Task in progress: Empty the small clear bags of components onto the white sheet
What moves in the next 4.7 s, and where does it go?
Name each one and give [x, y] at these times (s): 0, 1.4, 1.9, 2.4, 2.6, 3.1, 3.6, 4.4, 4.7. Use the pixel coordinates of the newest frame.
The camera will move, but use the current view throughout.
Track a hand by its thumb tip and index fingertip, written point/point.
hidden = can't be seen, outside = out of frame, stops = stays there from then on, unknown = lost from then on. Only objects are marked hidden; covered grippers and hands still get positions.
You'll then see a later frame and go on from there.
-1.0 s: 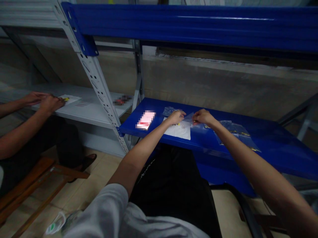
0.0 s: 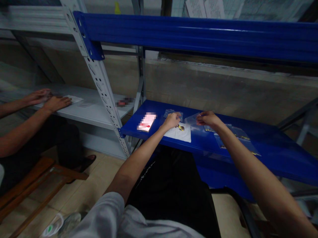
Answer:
small clear zip bag: [209, 128] [209, 128] [209, 128] [209, 128] [209, 128] [209, 128] [207, 126] [202, 130] [199, 131]
left hand: [178, 119]/[181, 116] [185, 121]/[186, 114] [184, 120]/[185, 115] unknown
right hand: [195, 118]/[197, 116] [192, 120]/[193, 120] [191, 119]/[193, 117] [191, 121]/[190, 121] [192, 121]/[192, 121] [203, 128]/[202, 126] [204, 132]/[201, 131] [203, 130]/[201, 131] [199, 125]/[198, 131]

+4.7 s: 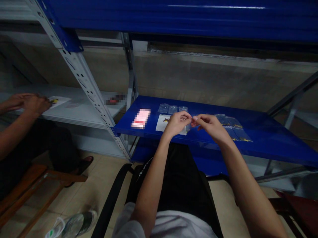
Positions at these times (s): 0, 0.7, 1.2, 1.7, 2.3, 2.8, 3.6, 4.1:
small clear zip bag: [191, 124] [189, 126] [188, 128] stops
left hand: [192, 120]/[192, 120] [190, 126]/[190, 127] [190, 126]/[190, 127] [190, 128]/[190, 125] [189, 127]/[190, 121] [186, 127]/[189, 122] stops
right hand: [192, 118]/[192, 123] [189, 120]/[191, 125] [190, 121]/[191, 126] [189, 123]/[190, 125] [187, 123]/[189, 124] [185, 124]/[187, 126] [188, 126]/[187, 128] [187, 128]/[186, 129]

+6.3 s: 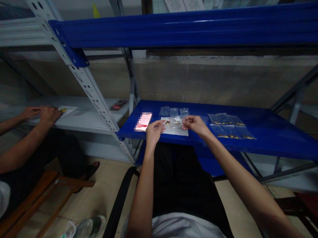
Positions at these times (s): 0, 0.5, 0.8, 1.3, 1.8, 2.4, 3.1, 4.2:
small clear zip bag: [175, 123] [170, 121] [167, 121] [167, 120] [172, 114] [168, 114] [167, 108] [164, 108]
left hand: [164, 123]/[165, 120] [170, 126]/[165, 119] [170, 126]/[165, 121] [170, 126]/[165, 120] [170, 125]/[164, 120] [167, 121]/[161, 113] [163, 112]/[161, 106] [196, 116]/[198, 116]
right hand: [180, 123]/[183, 123] [175, 116]/[174, 118] [172, 117]/[169, 118] [172, 116]/[169, 116] [177, 112]/[175, 112] [172, 122]/[176, 118] [168, 112]/[170, 106] [206, 123]/[207, 119]

